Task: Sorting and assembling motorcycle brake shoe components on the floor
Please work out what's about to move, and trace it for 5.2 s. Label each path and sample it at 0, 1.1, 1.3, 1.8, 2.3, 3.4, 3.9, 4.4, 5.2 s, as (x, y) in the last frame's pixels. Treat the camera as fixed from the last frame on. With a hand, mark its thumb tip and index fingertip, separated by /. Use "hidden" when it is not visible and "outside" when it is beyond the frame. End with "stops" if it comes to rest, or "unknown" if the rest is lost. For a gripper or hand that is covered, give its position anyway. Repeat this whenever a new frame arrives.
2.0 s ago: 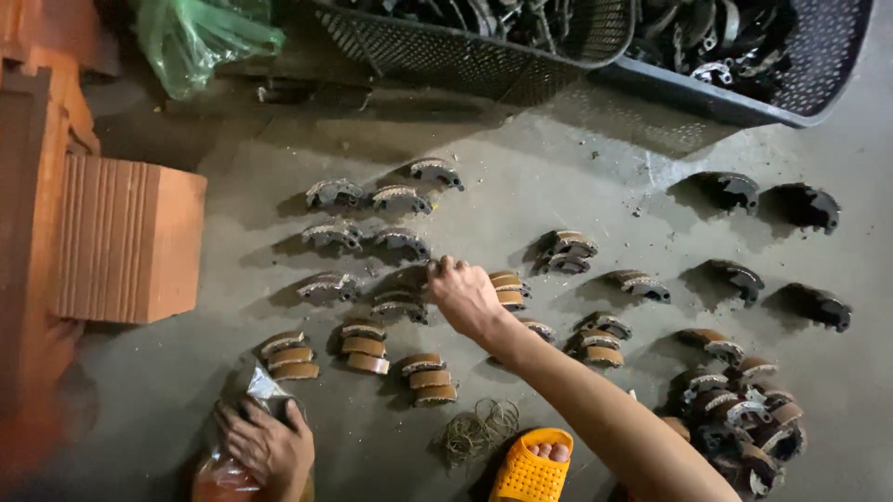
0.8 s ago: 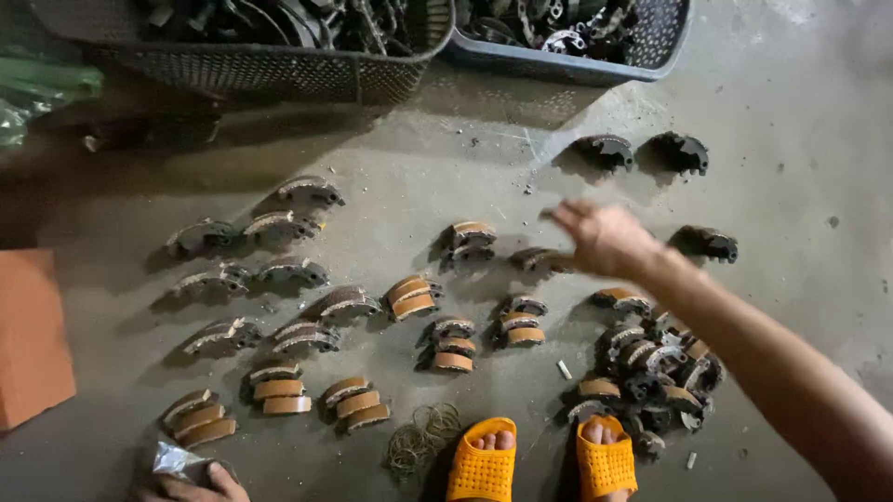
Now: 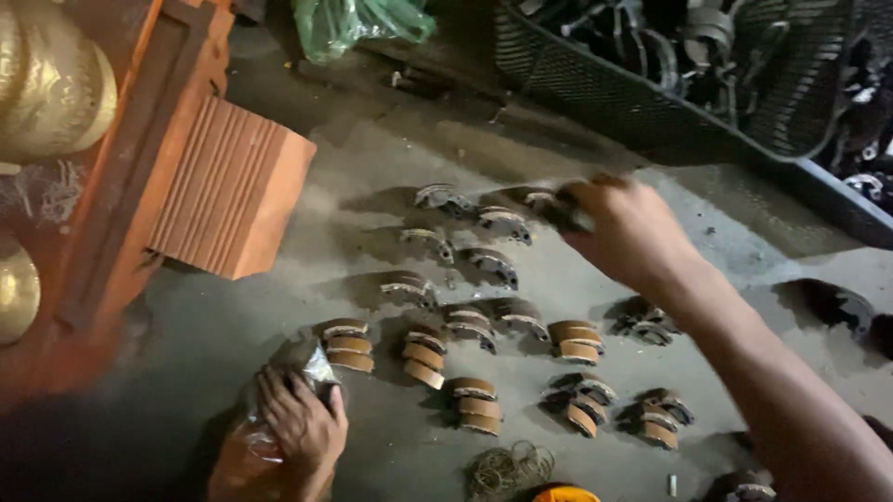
dark brake shoe with pale edge: (561, 212) (435, 150) stops
pair of dark brake shoes: (647, 321) (647, 321) (647, 321) (616, 317) (678, 284) (680, 276) stops
pair of tan-lined brake shoes: (576, 340) (576, 340) (576, 340) (576, 340) (576, 340) (532, 318) (586, 337) (566, 342) (566, 342)
dark curved brake shoe: (807, 399) (807, 399) (807, 399) (807, 399) (807, 399) (807, 399) (807, 399) (780, 368) (512, 256)
left hand: (334, 388)/(290, 371) (318, 380)/(278, 369) (319, 376)/(279, 361) (315, 370)/(278, 357) (312, 377)/(272, 360) unknown
right hand: (553, 220)/(558, 201) (599, 225)/(605, 196) (564, 346)/(572, 304) (617, 343)/(618, 295) (661, 298)/(696, 253) (544, 338)/(545, 319) (609, 373)/(622, 339) (780, 383)/(785, 359) (524, 258)/(529, 256)

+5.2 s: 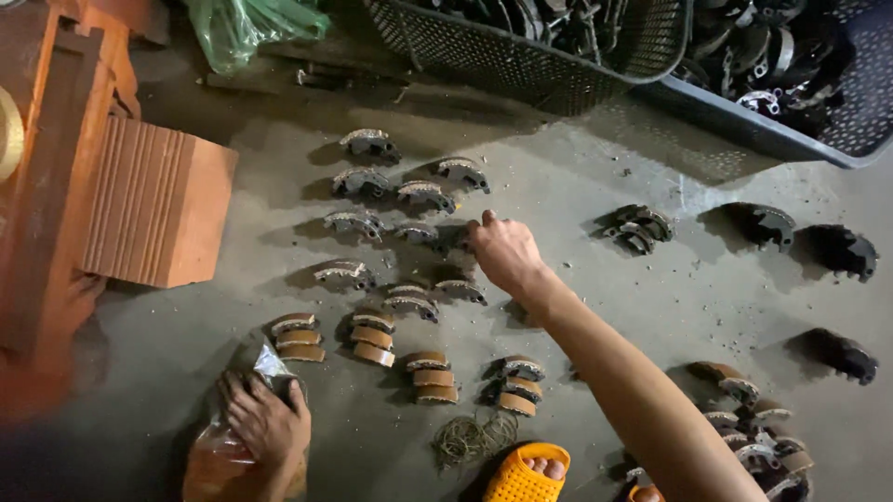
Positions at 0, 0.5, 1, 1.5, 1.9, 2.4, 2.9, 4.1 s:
dark curved brake shoe: (472, 237) (473, 241) (489, 249) stops
black brake shoe: (759, 223) (759, 223) (759, 223) (759, 223) (789, 224) (635, 197) (508, 216) (520, 214)
left hand: (293, 382)/(249, 376) (297, 381)/(253, 373) (294, 384)/(251, 378) (335, 359)/(300, 349) (368, 344)/(335, 334) (299, 390)/(259, 387) (305, 387)/(263, 382) (284, 388)/(248, 385)
right hand: (481, 236)/(487, 234) (484, 243)/(484, 231) (483, 256)/(483, 215) (829, 235)/(835, 218) (792, 233)/(805, 205) (630, 211)/(622, 190) (519, 228)/(522, 205) (850, 269)/(866, 243)

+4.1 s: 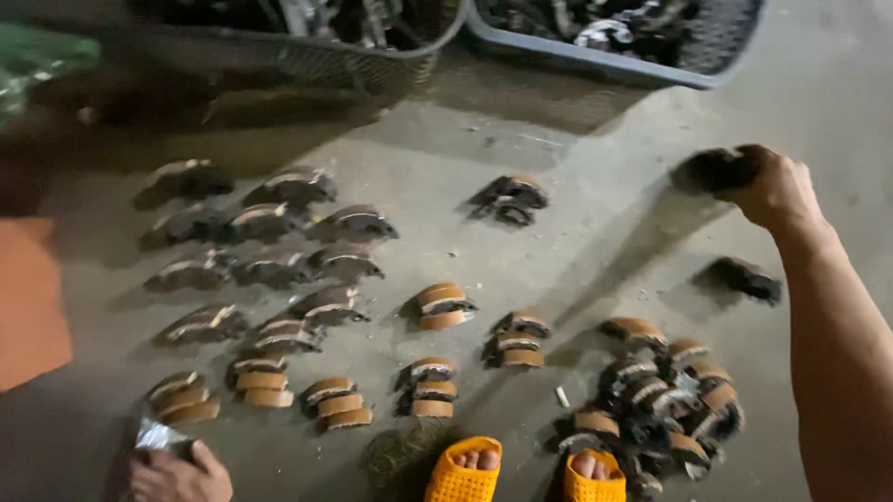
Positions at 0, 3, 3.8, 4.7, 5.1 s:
black brake shoe: (726, 169) (382, 334) stops
black brake shoe: (746, 280) (571, 213) (380, 167) (397, 163) (397, 163)
right hand: (724, 189)/(736, 159) (562, 229)/(550, 200) (385, 165)/(378, 145) (406, 170)/(393, 127) (753, 428)/(755, 403)

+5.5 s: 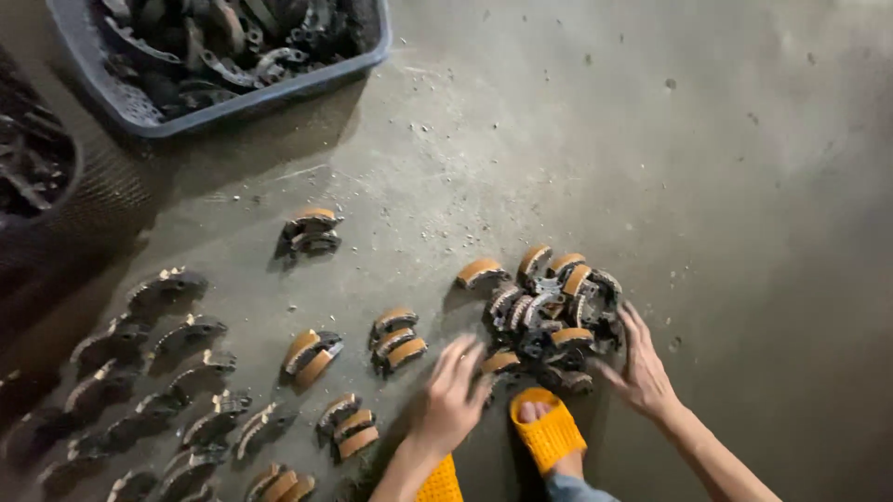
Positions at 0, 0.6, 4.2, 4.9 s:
heap of brake shoes: (554, 318) (541, 316) (605, 233) (605, 233)
left hand: (485, 382)/(473, 347) (547, 361)/(511, 314) outside/(471, 489) unknown
right hand: (595, 371)/(623, 316) (567, 347)/(609, 302) (583, 353)/(587, 329) (543, 372)/(535, 357)

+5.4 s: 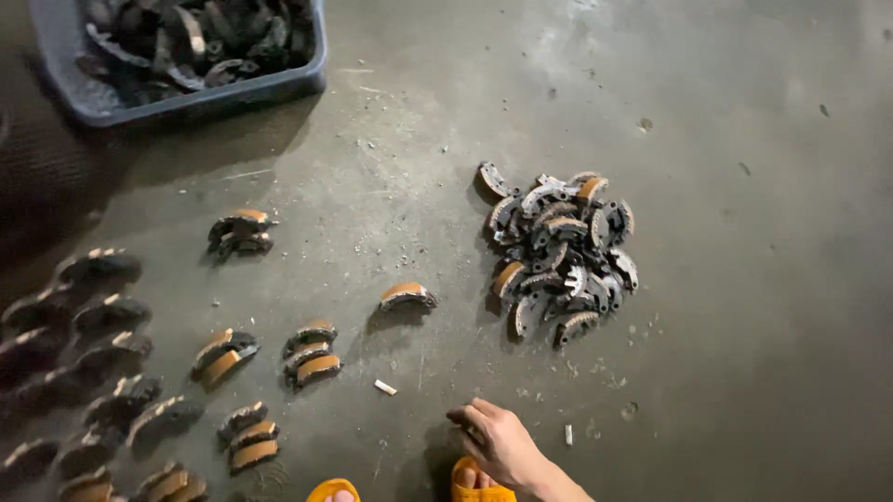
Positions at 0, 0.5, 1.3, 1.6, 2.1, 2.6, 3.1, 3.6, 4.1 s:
right hand: (466, 438)/(452, 419) (419, 451)/(423, 438) outside outside outside outside outside outside outside

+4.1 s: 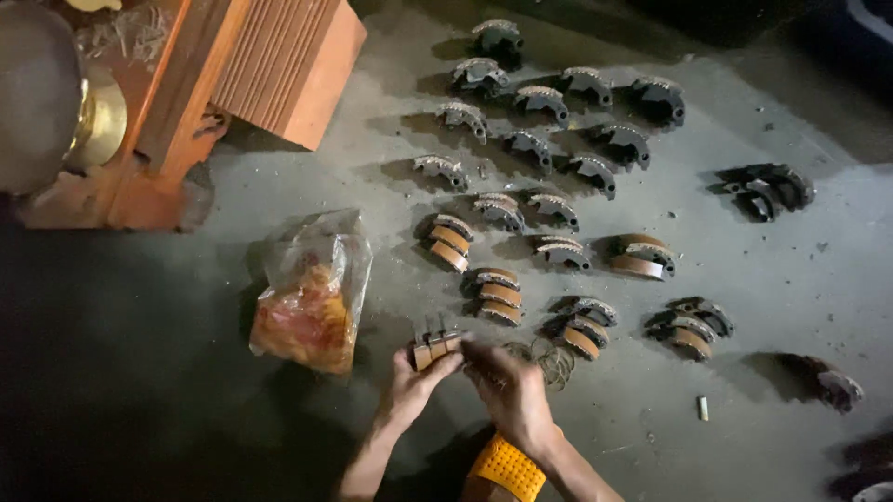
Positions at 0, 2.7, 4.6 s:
set of three tan-lined brake shoes: (437, 347) (755, 461) outside
bunch of rubber bands: (544, 364) outside outside
left hand: (454, 361)/(456, 345) (690, 451)/(696, 418) outside/(780, 476)
right hand: (469, 378)/(465, 352) outside outside

